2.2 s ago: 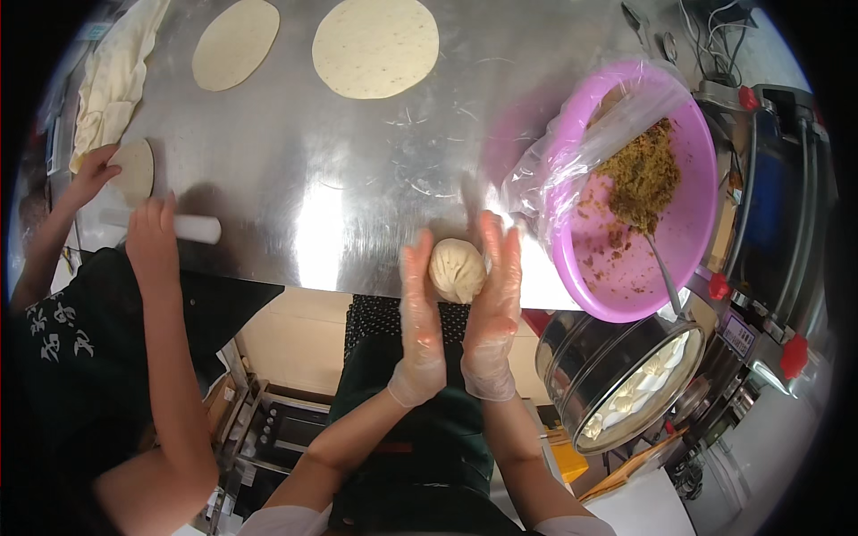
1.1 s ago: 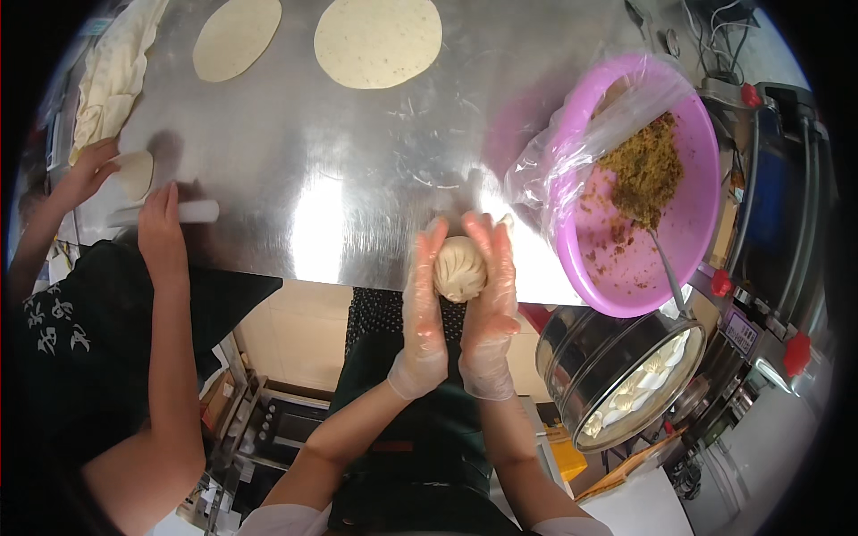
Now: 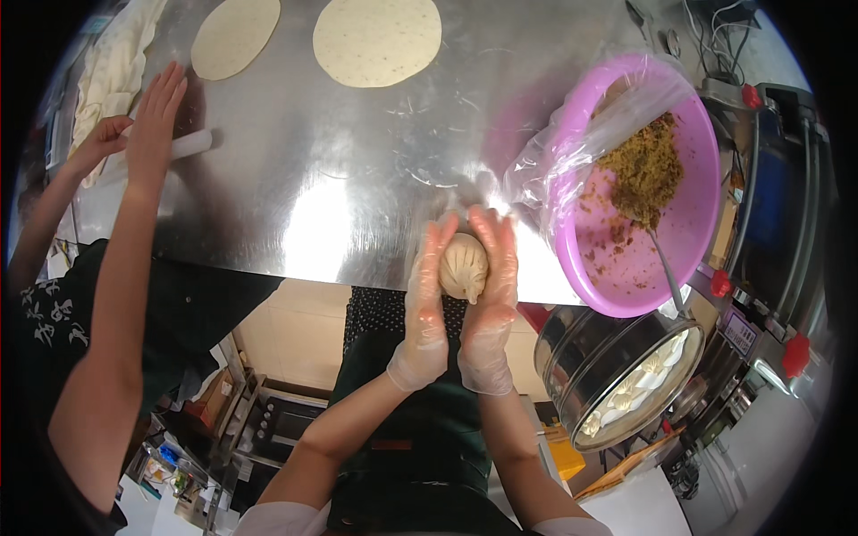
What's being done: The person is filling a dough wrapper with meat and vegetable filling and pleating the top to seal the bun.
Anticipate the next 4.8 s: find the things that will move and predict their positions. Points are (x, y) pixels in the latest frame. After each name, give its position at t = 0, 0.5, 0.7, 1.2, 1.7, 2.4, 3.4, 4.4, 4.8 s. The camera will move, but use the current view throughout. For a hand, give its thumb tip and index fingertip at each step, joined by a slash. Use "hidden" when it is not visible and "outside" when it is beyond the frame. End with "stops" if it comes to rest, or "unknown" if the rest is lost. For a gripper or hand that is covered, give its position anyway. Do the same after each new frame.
pleated dough bun: (463, 267) (474, 276) (473, 261) (473, 252) (571, 386) (642, 372) stops
round dough wrapper: (377, 38) (377, 38) (377, 38) (377, 38) (377, 38) (377, 38) (377, 38) (385, 57) (373, 52)
left hand: (431, 317)/(434, 216) (431, 334)/(444, 225) (393, 256)/(374, 182) (408, 221)/(391, 181) (367, 174)/(354, 143) (341, 277)/(330, 250) (388, 285)/(379, 267) (360, 132)/(358, 121) (336, 112)/(356, 112)
right hand: (517, 319)/(513, 222) (527, 328)/(511, 236) (519, 308)/(545, 251) (461, 269)/(470, 226) (537, 395)/(583, 372) (634, 369)/(647, 369) (560, 397)/(568, 365) (415, 28)/(429, 18) (383, 39)/(395, 29)

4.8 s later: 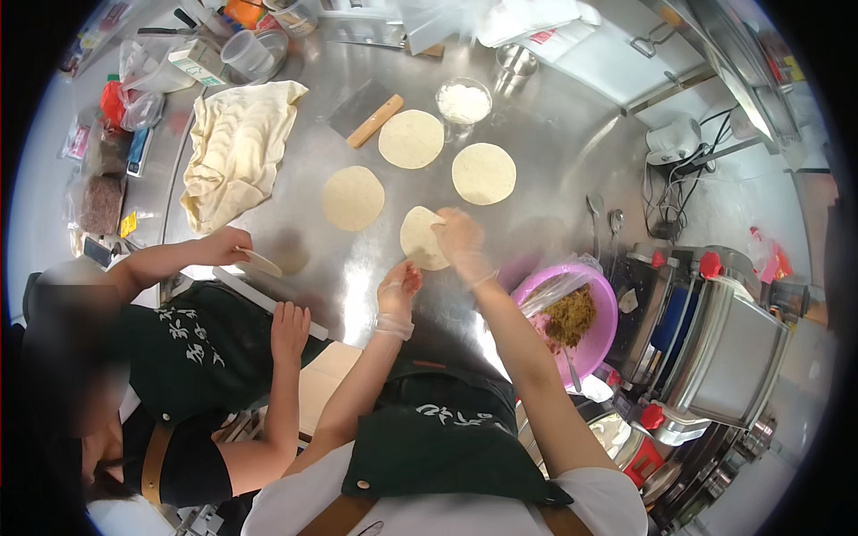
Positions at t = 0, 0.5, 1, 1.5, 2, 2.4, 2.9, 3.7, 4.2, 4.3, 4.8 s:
round dough wrapper: (426, 237) (464, 311) (454, 307) (491, 366) (479, 359) (477, 357) (473, 345) (475, 347) (474, 348) (474, 348) (461, 317)
metal filling spoon: hidden hidden (564, 343) (592, 340) (585, 327) (583, 327) (583, 321) (579, 338) (528, 338) (522, 337) (546, 345)
left hand: (402, 265)/(411, 265) (444, 284)/(471, 265) (473, 299)/(504, 293) (479, 343)/(502, 323) (468, 351)/(489, 332) (460, 326)/(493, 328) (459, 316)/(487, 316) (461, 318)/(488, 317) (458, 318)/(486, 318) (459, 318)/(487, 319) (443, 290)/(470, 284)
right hand: (432, 227)/(439, 218) (496, 299)/(498, 284) (551, 348)/(553, 344) (579, 351)/(596, 330) (584, 330)/(587, 323) (582, 335)/(579, 333) (575, 337)/(579, 316) (571, 345)/(570, 339) (529, 342)/(524, 335) (520, 340)/(517, 335) (544, 354)/(539, 336)

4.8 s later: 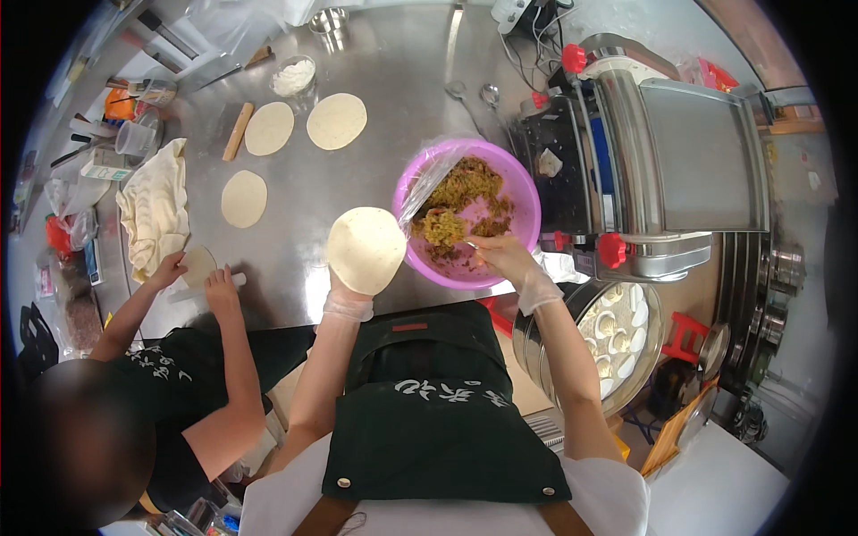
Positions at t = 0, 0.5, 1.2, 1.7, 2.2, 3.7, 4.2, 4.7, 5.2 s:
round dough wrapper: (366, 251) (455, 222) (445, 215) (448, 216) (445, 217) (440, 230) (446, 224) (426, 222) (442, 222)
metal filling spoon: (463, 240) (472, 227) (463, 234) (472, 222) (482, 217) (473, 235) (474, 249) (470, 243) (476, 228)
left hand: (340, 233)/(366, 219) (439, 194)/(461, 184) (419, 183)/(447, 178) (439, 187)/(463, 181) (431, 185)/(451, 181) (419, 201)/(443, 196) (423, 193)/(451, 189) (415, 193)/(441, 193) (422, 194)/(447, 188)
right hand: (476, 254)/(465, 239) (481, 262)/(480, 227) (476, 266)/(473, 236) (481, 255)/(476, 226) (492, 260)/(495, 230) (487, 278)/(482, 242) (479, 288)/(479, 250) (481, 287)/(477, 250) (481, 266)/(479, 238)

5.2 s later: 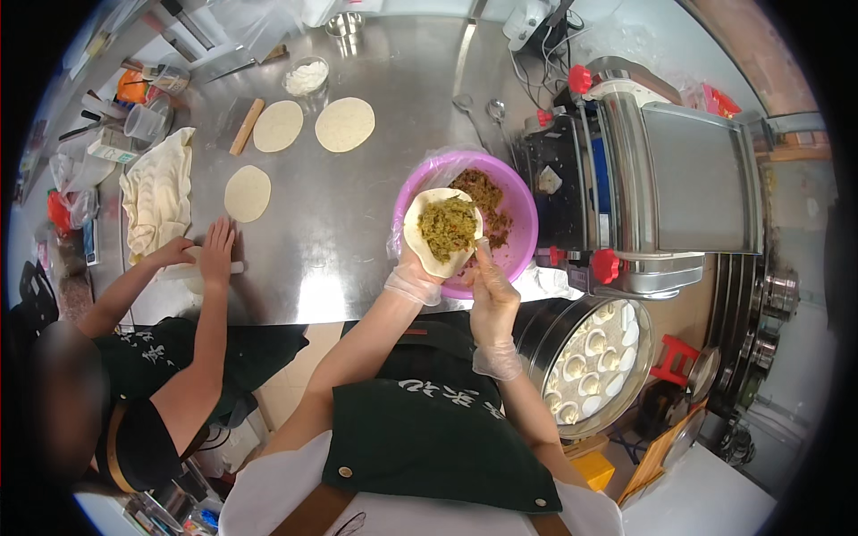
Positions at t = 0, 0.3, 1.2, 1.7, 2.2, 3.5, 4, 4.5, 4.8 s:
round dough wrapper: (442, 230) (442, 229) (394, 240) (394, 264) (402, 239) (411, 235) (425, 234) stops
metal filling spoon: (475, 239) (489, 238) (488, 264) (447, 249) (463, 234) (477, 254) hidden hidden hidden
left hand: (424, 202)/(449, 197) (423, 197)/(451, 192) (375, 209)/(394, 205) (373, 236)/(388, 231) (381, 212)/(401, 214) (389, 199)/(418, 191) (396, 199)/(429, 189) stops
right hand: (477, 275)/(477, 248) (490, 277)/(494, 247) (496, 276)/(491, 257) (451, 261)/(444, 257) (476, 272)/(472, 246) (481, 259)/(490, 222) (460, 272)/(462, 244) (454, 270)/(453, 241) (469, 250)/(462, 216)

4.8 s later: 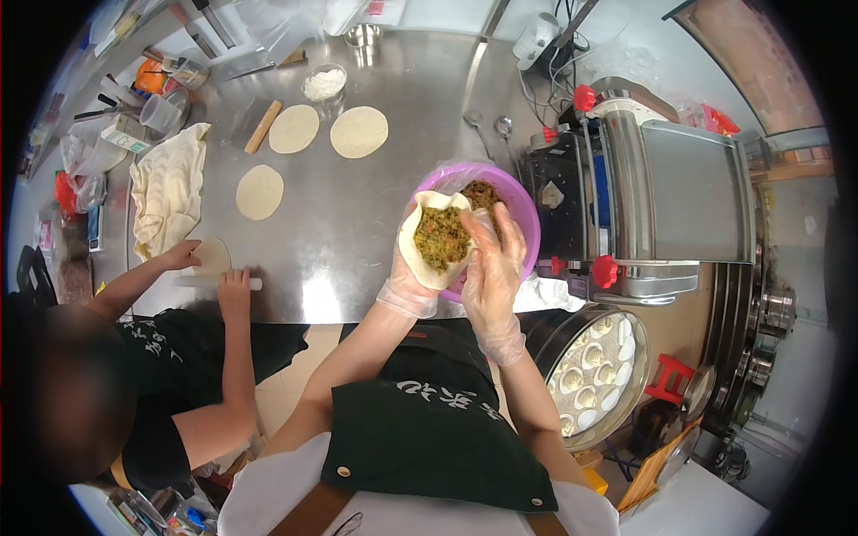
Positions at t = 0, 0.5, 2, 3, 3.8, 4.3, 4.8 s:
round dough wrapper: (437, 239) (442, 231) (411, 194) (408, 197) (414, 219) (415, 227) (408, 230)
left hand: (413, 202)/(441, 199) (417, 196)/(453, 193) (373, 171)/(402, 161) (376, 169)/(413, 151) (382, 198)/(410, 166) (360, 190)/(416, 169) (421, 239)/(422, 204)
right hand: (478, 253)/(473, 220) (454, 268)/(443, 242) (457, 252)/(446, 222) (465, 250)/(467, 224) (456, 245)/(465, 233) (465, 252)/(463, 231) (454, 256)/(451, 236)

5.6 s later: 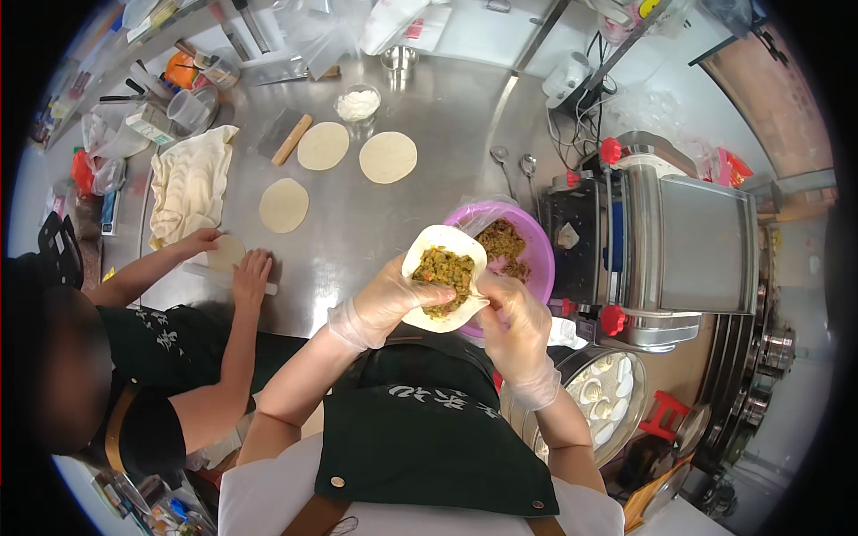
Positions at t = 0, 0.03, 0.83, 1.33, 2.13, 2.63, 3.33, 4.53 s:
round dough wrapper: (444, 277) (443, 277) (456, 285) (467, 304) (476, 316) (466, 304) (462, 307) (471, 295)
left hand: (457, 296)/(461, 257) (458, 295)/(461, 256) (471, 295)/(477, 261) (489, 306)/(501, 277) (491, 318)/(507, 287) (475, 294)/(481, 267) (481, 307)/(485, 277) (480, 292)/(482, 256)
right hand: (481, 309)/(477, 284) (481, 308)/(478, 280) (484, 313)/(491, 292) (497, 327)/(503, 309) (495, 327)/(506, 306) (493, 324)/(501, 315) (485, 328)/(496, 309) (487, 316)/(497, 303)

